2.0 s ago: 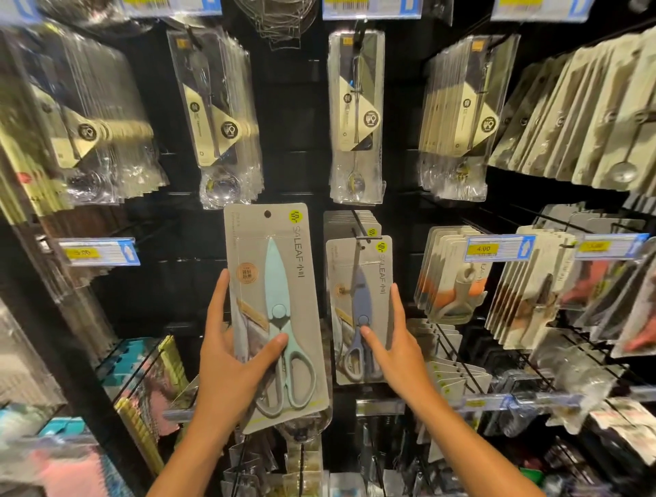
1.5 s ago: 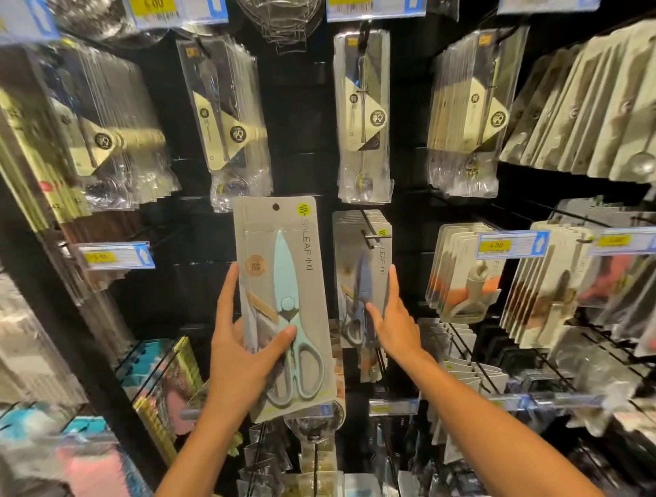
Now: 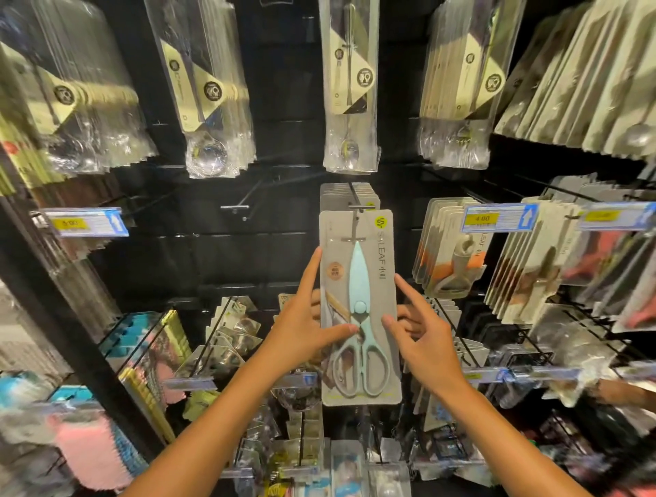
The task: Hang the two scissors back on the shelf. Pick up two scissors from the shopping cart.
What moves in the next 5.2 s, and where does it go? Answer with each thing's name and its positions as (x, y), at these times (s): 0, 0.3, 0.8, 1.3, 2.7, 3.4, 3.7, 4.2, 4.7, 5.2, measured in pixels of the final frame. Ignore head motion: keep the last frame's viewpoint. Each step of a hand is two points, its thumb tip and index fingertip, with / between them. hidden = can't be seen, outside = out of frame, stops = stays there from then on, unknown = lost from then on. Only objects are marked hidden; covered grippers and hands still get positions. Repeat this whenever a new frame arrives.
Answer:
packaged mint-green scissors: (359, 305) (356, 298) (351, 267) (350, 255) stops
left hand: (360, 328)/(319, 246) (355, 312)/(319, 244) (351, 282)/(325, 228) (314, 341)/(303, 295) unknown
right hand: (386, 318)/(400, 274) (378, 314)/(391, 269) (356, 296)/(383, 244) (348, 338)/(348, 302) outside outside outside outside outside outside

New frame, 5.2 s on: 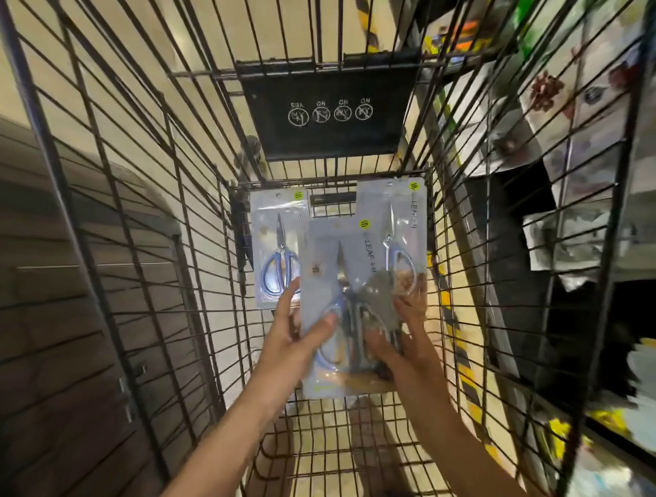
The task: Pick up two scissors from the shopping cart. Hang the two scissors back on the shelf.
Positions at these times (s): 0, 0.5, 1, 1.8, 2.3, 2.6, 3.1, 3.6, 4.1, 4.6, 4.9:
packaged blue-handled scissors: (346, 303) (303, 287) (305, 272) (304, 277) hidden hidden hidden hidden hidden hidden hidden
packaged blue-handled scissors: (394, 234) (393, 245) (390, 244) (393, 265) outside hidden hidden hidden hidden hidden hidden
left hand: (335, 317)/(305, 276) (301, 322)/(261, 263) (302, 301)/(267, 241) (300, 312)/(260, 243) unknown
right hand: (372, 332)/(386, 295) (386, 285)/(412, 263) (386, 268)/(432, 244) (393, 298)/(418, 263) outside unknown

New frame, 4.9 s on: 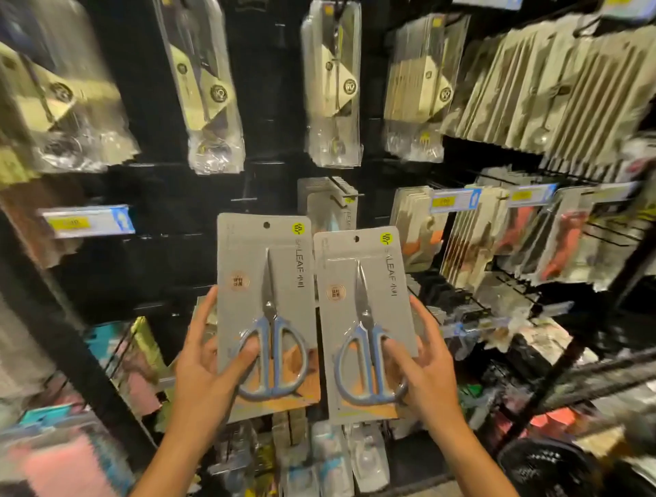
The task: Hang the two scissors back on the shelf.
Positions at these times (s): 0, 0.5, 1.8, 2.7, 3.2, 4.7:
packaged blue-handled scissors: (268, 313) (274, 279) (264, 251) (285, 264) (283, 265) (263, 289)
packaged blue-handled scissors: (366, 323) (363, 280) (339, 250) (348, 240) (339, 241) (335, 243)
left hand: (259, 346)/(216, 288) (266, 311)/(224, 260) (259, 287)/(212, 234) (280, 300)/(235, 249) (277, 299)/(233, 250) (260, 323)/(216, 276)
right hand: (389, 341)/(408, 299) (384, 294)/(398, 258) (349, 268)/(370, 236) (327, 276)/(337, 234) (348, 263)/(362, 236) (297, 292)/(306, 251)

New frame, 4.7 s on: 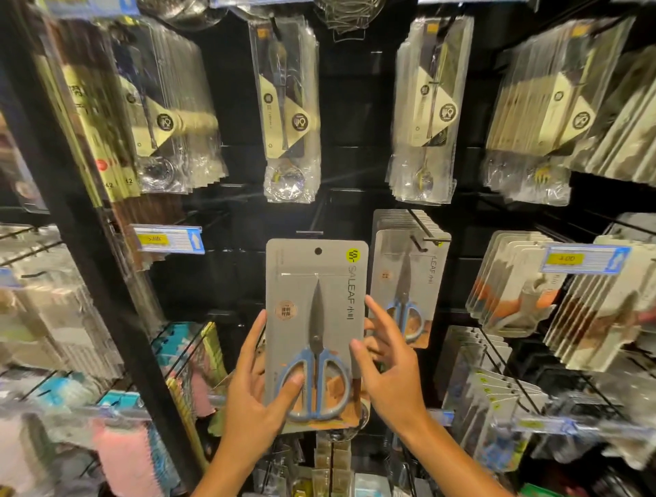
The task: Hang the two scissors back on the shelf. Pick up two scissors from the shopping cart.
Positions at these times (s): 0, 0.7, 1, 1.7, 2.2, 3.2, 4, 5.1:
packaged blue-handled scissors: (316, 334) (307, 327) (307, 320) (297, 276) (318, 253) hidden hidden hidden
left hand: (306, 374)/(268, 313) (303, 356)/(266, 293) (305, 349)/(268, 286) (307, 302)/(284, 254) (314, 284)/(292, 248) outside outside outside
right hand: (355, 343)/(371, 298) (346, 328)/(358, 284) (348, 324)/(360, 283) (320, 300)/(353, 260) (323, 277)/(355, 246) outside outside outside

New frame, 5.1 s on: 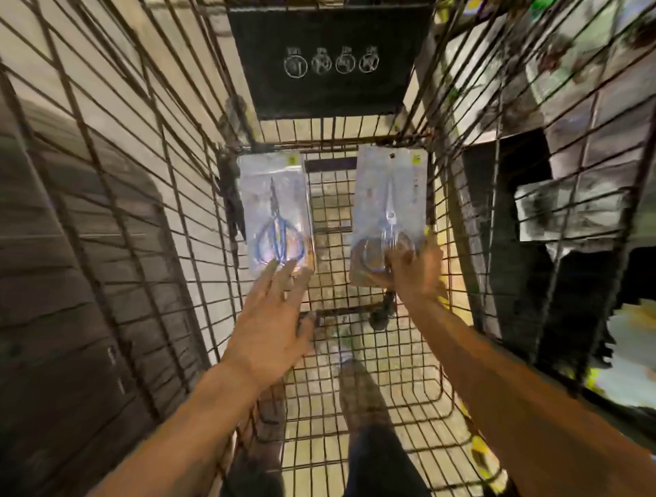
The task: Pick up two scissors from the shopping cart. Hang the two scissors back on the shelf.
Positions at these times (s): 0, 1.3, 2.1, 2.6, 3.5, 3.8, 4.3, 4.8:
packaged blue-handled scissors: (390, 215) (299, 237) (300, 240) hidden hidden hidden hidden hidden
packaged blue-handled scissors: hidden (396, 211) (393, 230) hidden hidden hidden hidden hidden
left hand: (312, 314)/(306, 269) (298, 266)/(266, 206) (292, 273)/(261, 200) unknown
right hand: (396, 245)/(398, 238) (391, 237)/(423, 227) (395, 254)/(406, 239) unknown

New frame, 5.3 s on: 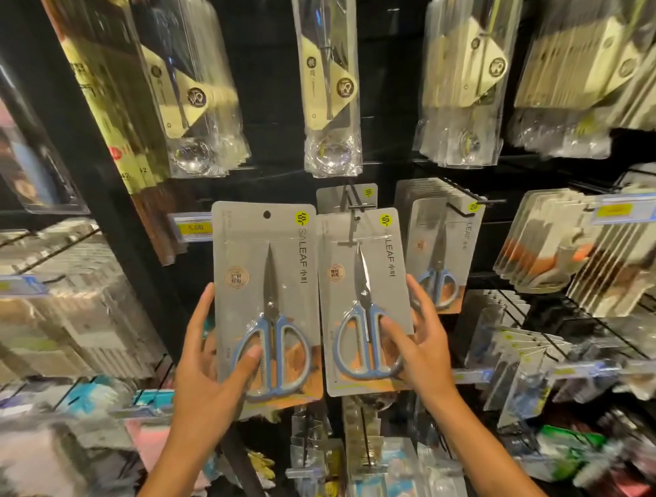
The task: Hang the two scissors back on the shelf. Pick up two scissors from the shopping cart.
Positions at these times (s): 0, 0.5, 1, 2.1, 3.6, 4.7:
packaged blue-handled scissors: (268, 305) (269, 272) (261, 258) (352, 303) (352, 225) hidden
packaged blue-handled scissors: (365, 300) (354, 262) (349, 240) (347, 202) hidden hidden
left hand: (260, 350)/(210, 286) (262, 316)/(213, 252) (256, 306)/(206, 242) (346, 336)/(306, 274) (339, 293)/(319, 256) unknown
right hand: (387, 322)/(407, 281) (369, 282)/(391, 249) (361, 264)/(385, 237) (393, 322)/(397, 281) (348, 286)/(365, 256) outside

